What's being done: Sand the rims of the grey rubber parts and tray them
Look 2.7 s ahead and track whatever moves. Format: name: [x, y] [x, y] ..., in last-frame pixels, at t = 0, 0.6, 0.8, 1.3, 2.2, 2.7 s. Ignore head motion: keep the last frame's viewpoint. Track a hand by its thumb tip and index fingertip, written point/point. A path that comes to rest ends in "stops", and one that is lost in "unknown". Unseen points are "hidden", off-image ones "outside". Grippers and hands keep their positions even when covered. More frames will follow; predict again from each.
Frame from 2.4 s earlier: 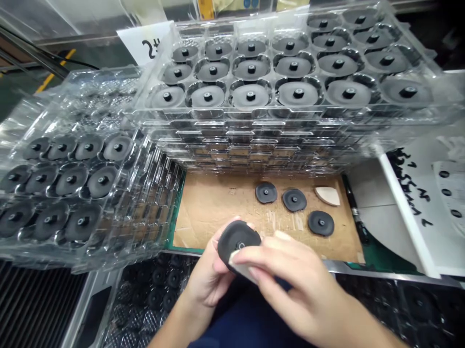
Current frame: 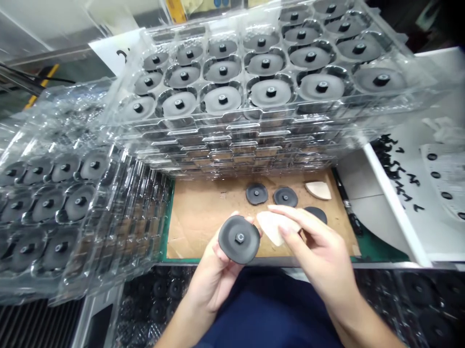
grey rubber disc: [239, 239] [241, 253] [235, 255] [219, 257] [252, 279] [262, 302]
white wedge sanding sponge: [275, 226] [255, 275] [271, 236] [249, 228] stops
left hand: [228, 246]/[239, 217] [247, 263]/[243, 221] [233, 262]/[237, 226] [199, 259]/[229, 237] [264, 317]/[225, 219] outside/[248, 222]
right hand: [271, 231]/[261, 219] [260, 270]/[240, 268] [278, 235]/[265, 227] [252, 238]/[246, 222] [268, 291]/[260, 272] [278, 324]/[279, 316]

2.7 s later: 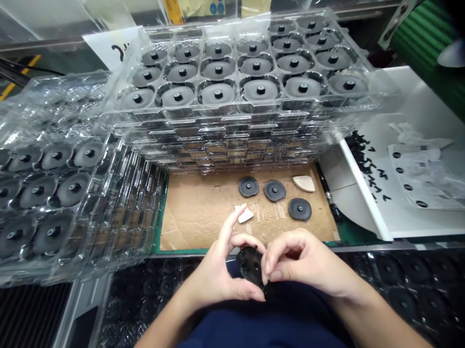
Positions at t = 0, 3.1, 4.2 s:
grey rubber disc: [251, 266] hidden [99, 127]
grey rubber disc: hidden [331, 239] [191, 221]
right hand: [265, 281]/[265, 273] [327, 239]/[294, 218] [238, 223]/[239, 214]

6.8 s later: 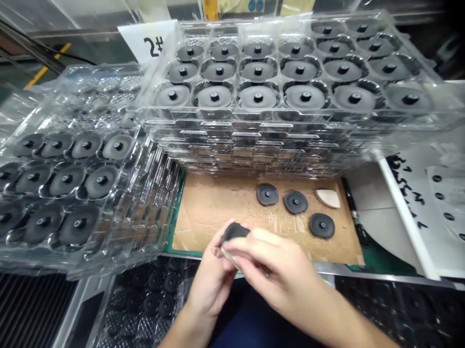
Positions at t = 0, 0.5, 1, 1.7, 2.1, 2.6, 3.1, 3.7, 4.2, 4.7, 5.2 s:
white wedge sanding sponge: [231, 256] [267, 242] [266, 239] [266, 237] [248, 266] [244, 232] [269, 229] [288, 226] [264, 241] [216, 270] [257, 252]
grey rubber disc: [236, 237] [249, 248] [248, 265] [235, 236] [242, 243] [241, 247] [256, 272] [252, 262] [256, 275] [243, 243] [232, 241]
left hand: [239, 254]/[236, 221] [240, 264]/[242, 224] [244, 268]/[258, 236] [222, 241]/[229, 215] [249, 248]/[246, 225] [252, 250]/[252, 223] [260, 262]/[267, 247] [253, 265]/[261, 236] [259, 260]/[266, 254] [240, 239]/[253, 245] [235, 253]/[228, 218]
right hand: [237, 254]/[219, 253] [267, 241]/[254, 239] [253, 241]/[233, 249] [267, 235]/[262, 228] [246, 253]/[229, 249] [256, 250]/[237, 240] [258, 248]/[236, 256] [284, 235]/[273, 224] [262, 260]/[236, 270] [245, 262]/[221, 262] [259, 246]/[250, 245]

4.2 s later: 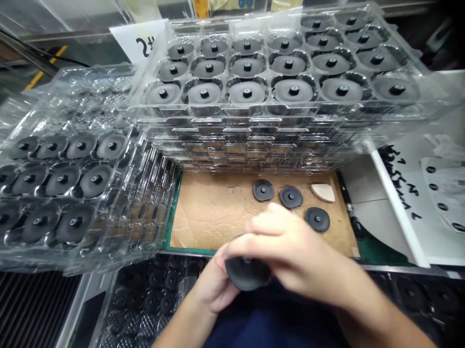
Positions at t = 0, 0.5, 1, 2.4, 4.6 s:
white wedge sanding sponge: [249, 236] [200, 261] [254, 247] [234, 239] hidden
grey rubber disc: [248, 268] [237, 239] [225, 236] [233, 238] hidden
left hand: [250, 253]/[258, 248] [234, 234]/[248, 240] [227, 247]/[222, 214] [237, 240]/[234, 216] unknown
right hand: [251, 252]/[227, 262] [232, 253]/[211, 255] [254, 242]/[246, 241] [233, 242]/[215, 238] [243, 238]/[222, 241]

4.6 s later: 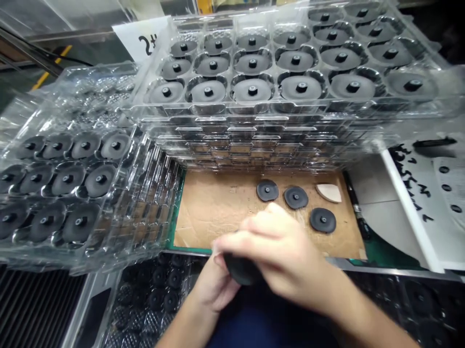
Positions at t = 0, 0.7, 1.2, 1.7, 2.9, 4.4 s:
white wedge sanding sponge: hidden [230, 262] [263, 248] hidden [231, 216] [231, 216]
grey rubber disc: hidden [230, 238] [238, 248] hidden [242, 250] [104, 320]
right hand: [249, 240]/[228, 243] [233, 260]/[213, 249] [264, 253]/[246, 244] [224, 236]/[203, 242] [268, 251]/[250, 234] [233, 267]/[245, 271]

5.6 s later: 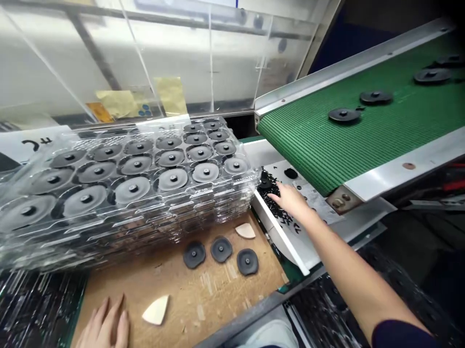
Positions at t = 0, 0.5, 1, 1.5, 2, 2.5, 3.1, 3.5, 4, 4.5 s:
white wedge sanding sponge: [156, 310] [156, 310] [156, 310] [156, 310] [155, 324] outside outside [112, 323] outside outside
grey rubber disc: [273, 190] [273, 201] [306, 240] outside outside outside outside outside outside outside
right hand: [271, 193]/[274, 187] [272, 199]/[273, 196] [297, 250]/[292, 224] outside [145, 344]/[150, 318] outside outside outside outside outside

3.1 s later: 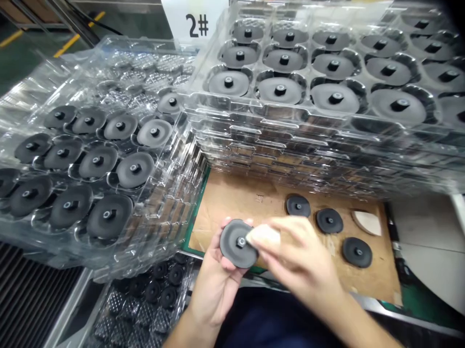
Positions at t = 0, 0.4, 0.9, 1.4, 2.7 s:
white wedge sanding sponge: [264, 237] [270, 220] [289, 262] [304, 286] [324, 276]
grey rubber disc: [239, 243] [251, 246] [259, 255] [286, 259] [280, 255]
left hand: [229, 257]/[226, 223] [235, 258]/[234, 222] [247, 269]/[247, 225] [300, 296]/[262, 233] [284, 279]/[261, 228]
right hand: [263, 252]/[248, 244] [281, 249]/[262, 242] [295, 265]/[274, 258] [315, 291]/[297, 274] [333, 285]/[315, 268]

